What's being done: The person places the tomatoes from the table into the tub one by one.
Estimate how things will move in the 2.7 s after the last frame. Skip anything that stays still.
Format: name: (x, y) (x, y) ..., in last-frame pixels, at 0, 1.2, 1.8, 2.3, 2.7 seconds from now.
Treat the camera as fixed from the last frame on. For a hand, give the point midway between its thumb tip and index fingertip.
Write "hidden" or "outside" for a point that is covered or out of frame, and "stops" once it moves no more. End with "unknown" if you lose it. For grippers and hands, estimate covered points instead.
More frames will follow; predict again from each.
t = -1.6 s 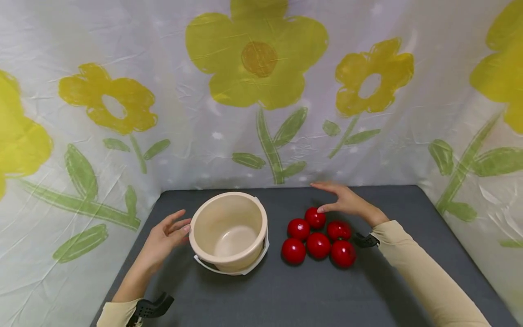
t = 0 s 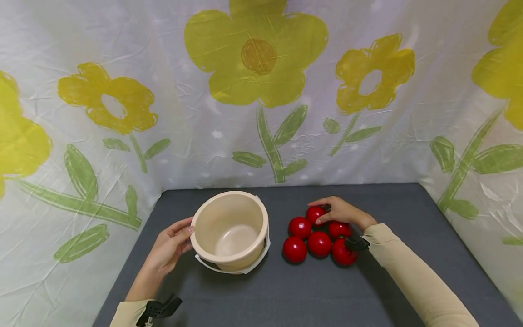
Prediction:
red tomato: (316, 216) (309, 183) (276, 182) (249, 191) (235, 198)
right hand: (307, 213) (301, 180) (268, 179) (240, 187) (227, 194)

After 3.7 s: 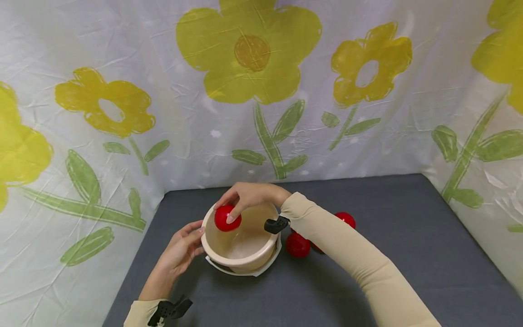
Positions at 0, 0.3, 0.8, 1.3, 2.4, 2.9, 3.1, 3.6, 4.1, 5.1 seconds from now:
red tomato: (227, 218) (227, 220) (227, 224) (227, 231) (231, 238) (233, 239) (233, 239) (240, 251) stops
right hand: (217, 214) (217, 217) (216, 219) (217, 226) (220, 234) (221, 235) (222, 235) (221, 234) (219, 232) (246, 203)

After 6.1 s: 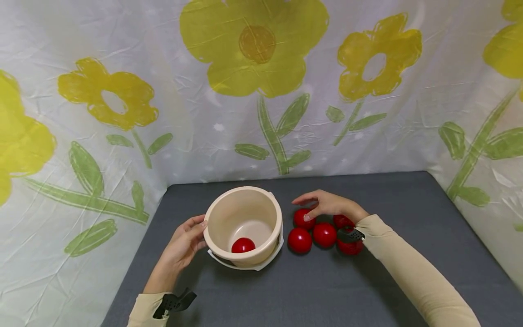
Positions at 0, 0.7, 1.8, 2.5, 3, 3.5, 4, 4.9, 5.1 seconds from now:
red tomato: (304, 219) (304, 218) (294, 185) (256, 189) (233, 192) (225, 203) (221, 215) (221, 224) (223, 225)
right hand: (293, 210) (294, 218) (286, 182) (248, 183) (227, 187) (221, 197) (219, 211) (218, 221) (218, 223)

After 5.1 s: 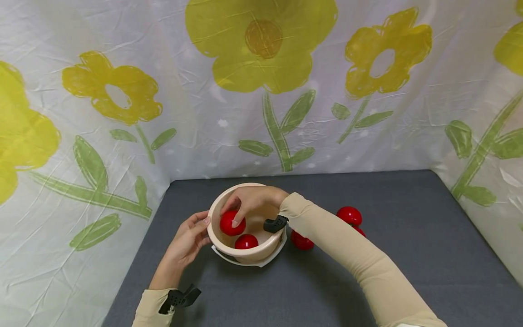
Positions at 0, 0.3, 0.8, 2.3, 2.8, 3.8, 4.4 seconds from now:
red tomato: (233, 223) (234, 222) (266, 234) stops
right hand: (222, 219) (223, 220) (224, 219) (268, 182) (291, 196) (294, 233) (294, 235)

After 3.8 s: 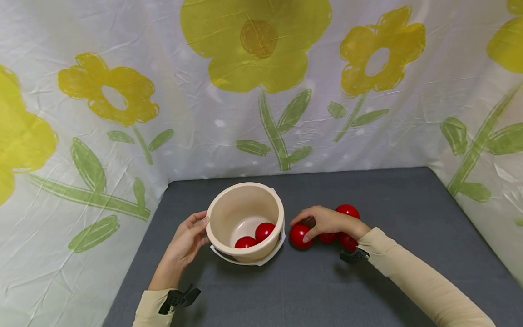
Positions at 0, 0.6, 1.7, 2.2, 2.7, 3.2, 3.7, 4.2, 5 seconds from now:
red tomato: (301, 236) (301, 236) (301, 193) (270, 184) (242, 190) (232, 204) (229, 215) (231, 220) (246, 224)
right hand: (292, 232) (292, 234) (293, 189) (263, 180) (232, 186) (221, 199) (218, 212) (221, 217) (223, 219)

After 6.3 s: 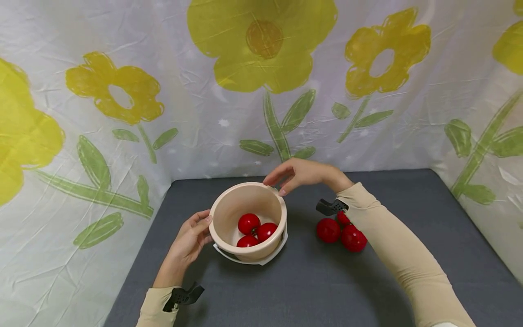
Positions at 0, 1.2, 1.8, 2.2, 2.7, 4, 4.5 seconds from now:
red tomato: (344, 218) (344, 218) (351, 217) (351, 216) (350, 203) (328, 181) (307, 178)
right hand: (268, 188) (334, 203) (341, 210) (341, 209) (340, 197) (322, 176) (302, 173)

